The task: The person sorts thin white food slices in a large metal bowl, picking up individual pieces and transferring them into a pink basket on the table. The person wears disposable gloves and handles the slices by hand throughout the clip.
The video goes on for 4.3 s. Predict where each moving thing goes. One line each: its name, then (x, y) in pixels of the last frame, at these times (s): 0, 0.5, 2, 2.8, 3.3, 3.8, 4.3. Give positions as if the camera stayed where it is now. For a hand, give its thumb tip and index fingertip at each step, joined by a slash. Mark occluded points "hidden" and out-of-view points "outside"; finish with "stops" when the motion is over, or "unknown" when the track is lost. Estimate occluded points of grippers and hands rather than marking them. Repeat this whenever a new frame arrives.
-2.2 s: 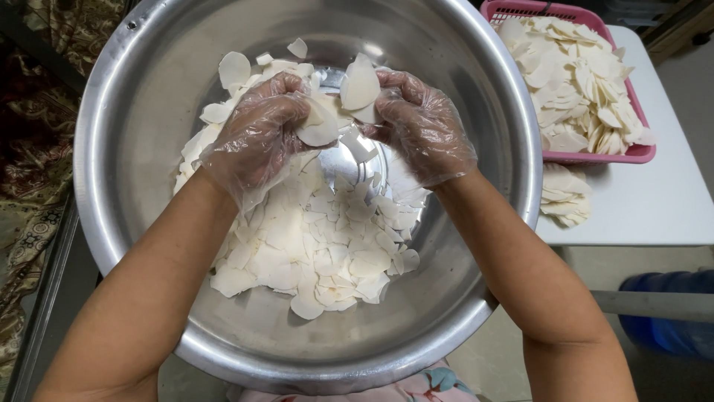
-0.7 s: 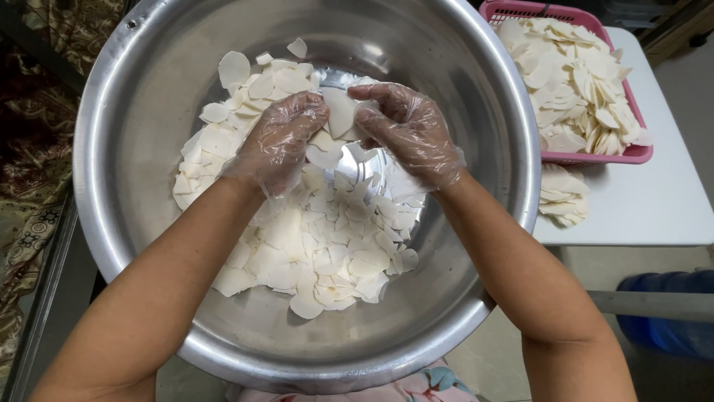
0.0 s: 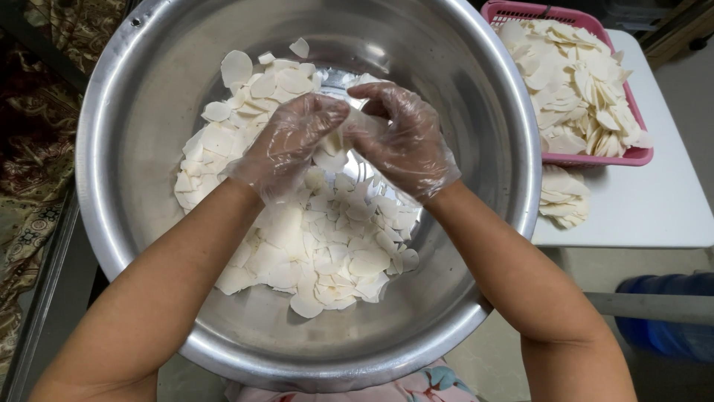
bunch of thin white slices: (338, 132) (346, 123) (346, 113) (342, 123) (356, 61) (584, 46) hidden
left hand: (345, 108)/(341, 121) (349, 117)/(340, 125) (342, 102)/(340, 102) (345, 120)/(333, 79) (355, 70)/(344, 22) (278, 21)/outside (277, 46)/(260, 23)
right hand: (341, 123)/(352, 93) (346, 125)/(351, 90) (374, 99)/(367, 85) (366, 100)/(364, 79) (359, 77)/(362, 49) (582, 49)/(591, 43) (425, 77)/(421, 65)

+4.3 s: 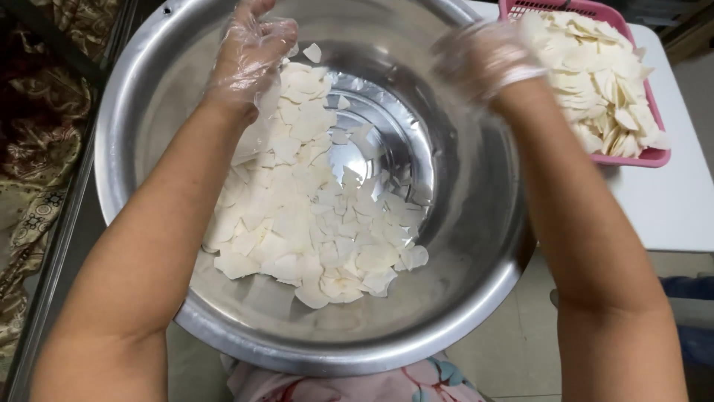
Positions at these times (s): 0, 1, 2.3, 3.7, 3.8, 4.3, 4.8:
left hand: (295, 28)/(276, 3) (302, 58)/(288, 15) (341, 129)/(345, 114) (314, 169)/(321, 166) (313, 163)/(319, 160) (304, 119)/(313, 117) (297, 108)/(310, 101)
right hand: (445, 65)/(441, 52) (356, 192)/(357, 189) (348, 135)/(347, 128) (352, 157)/(350, 144) (348, 162)/(340, 156) (326, 167)/(321, 168) (294, 211)/(292, 220)

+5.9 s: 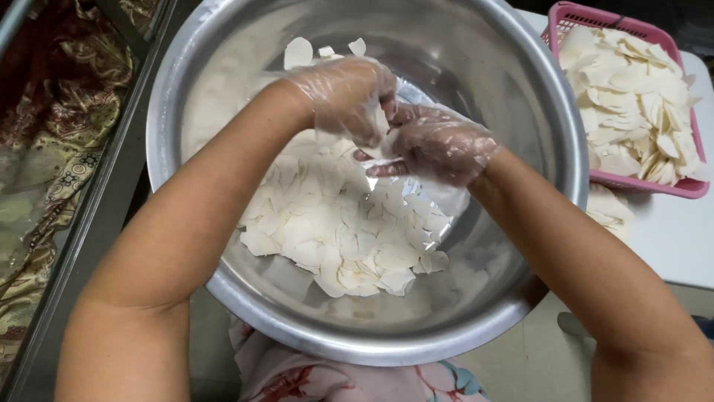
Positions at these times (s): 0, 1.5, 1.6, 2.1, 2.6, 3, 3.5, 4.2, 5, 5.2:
stack of thin white slices: (382, 143) (375, 181) (373, 186) (374, 150) (395, 130) (398, 125) (428, 116) (421, 119) (608, 197) (587, 200)
broken thin white slices: hidden hidden hidden hidden hidden hidden (389, 111) (368, 79) (353, 54) (355, 58)
left hand: (367, 143)/(383, 124) (332, 171)/(329, 171) (344, 163)/(341, 163) (353, 155)/(344, 149) (382, 143)/(365, 127) (410, 154)/(401, 127) (385, 130)/(385, 118) (366, 101)/(369, 90) (351, 78)/(334, 63) (352, 85)/(338, 67)
right hand: (389, 145)/(375, 117) (394, 179)/(370, 164) (385, 195)/(360, 172) (379, 166)/(375, 169) (410, 137)/(414, 145) (416, 121)/(413, 119) (450, 106)/(441, 94) (438, 112)/(441, 104) (640, 211)/(642, 206) (607, 213)/(611, 208)

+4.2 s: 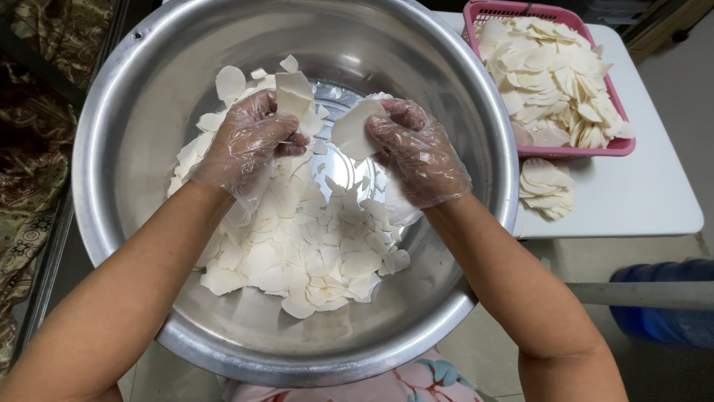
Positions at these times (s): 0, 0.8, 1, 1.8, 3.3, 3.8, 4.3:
stack of thin white slices: (358, 128) (554, 170) (540, 176) stops
broken thin white slices: (296, 100) (280, 79) (283, 82) (427, 137) hidden hidden hidden
left hand: (297, 121)/(300, 110) (283, 101)/(263, 90) (286, 108)/(268, 93) (353, 176)/(358, 156) (308, 127)/(318, 128) (310, 129)/(316, 127) (304, 123)/(306, 117)
right hand: (366, 120)/(371, 111) (582, 178)/(583, 173) (559, 184)/(562, 179) (433, 132)/(426, 113) (352, 244)/(345, 230) (340, 243)/(346, 239) (343, 178)/(341, 162)

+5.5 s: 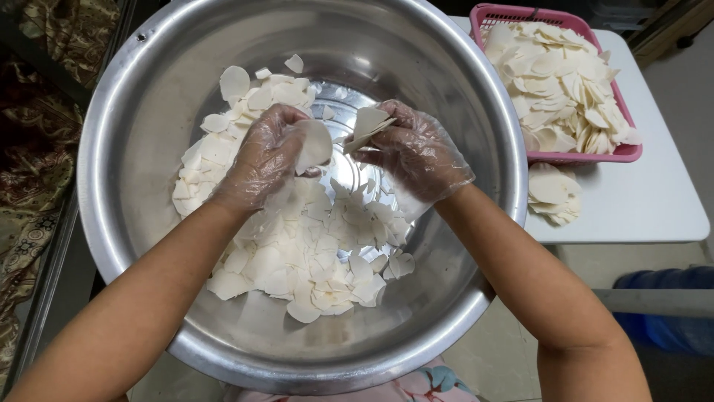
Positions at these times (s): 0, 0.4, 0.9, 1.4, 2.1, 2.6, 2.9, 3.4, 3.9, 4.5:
stack of round white slices: (367, 127) (341, 150) (354, 127) (366, 121) (354, 139) (363, 125) (363, 131) (364, 121) (375, 121) (354, 143)
small bunch of white slices: (312, 145) (316, 137) (299, 124) (305, 127) (311, 139) (301, 144) (308, 148) (310, 136) (327, 157) (309, 134)
left hand: (304, 130)/(310, 120) (335, 141)/(325, 111) (307, 128)/(310, 114) (312, 131)/(317, 116) (339, 149)/(330, 132) (340, 151)/(334, 136) (337, 159)/(333, 149) (333, 155)/(332, 124) (326, 139)/(334, 131) (337, 144)/(334, 124)
right hand: (366, 134)/(365, 122) (344, 146)/(339, 135) (360, 137)/(364, 123) (372, 123)/(373, 116) (328, 160)/(342, 133) (353, 134)/(356, 131) (350, 140)/(354, 134) (358, 143)/(360, 128) (369, 126)/(379, 117) (356, 146)/(356, 138)

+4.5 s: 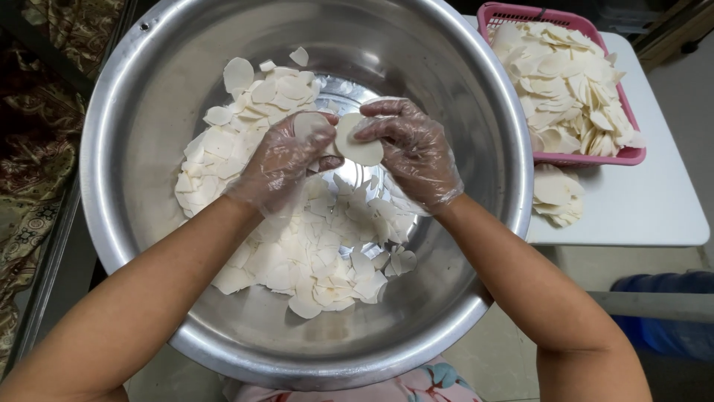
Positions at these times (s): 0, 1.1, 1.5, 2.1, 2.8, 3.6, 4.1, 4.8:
stack of round white slices: (359, 138) (446, 100) (575, 187) (557, 193) stops
small bunch of white slices: (314, 128) (307, 130) (310, 121) (321, 131) (385, 169) hidden hidden hidden
left hand: (342, 140)/(339, 119) (333, 139)/(328, 120) (333, 135)/(328, 116) (337, 147)/(334, 115) (380, 181)/(353, 79) (320, 104)/(276, 33) (273, 87)/(241, 29) (254, 136)/(253, 128)
right hand: (361, 142)/(361, 134) (487, 110)/(490, 94) (608, 186)/(608, 185) (599, 117)/(603, 97) (386, 180)/(376, 182) (580, 72)/(599, 53) (331, 223)/(325, 215) (339, 227)/(343, 195)

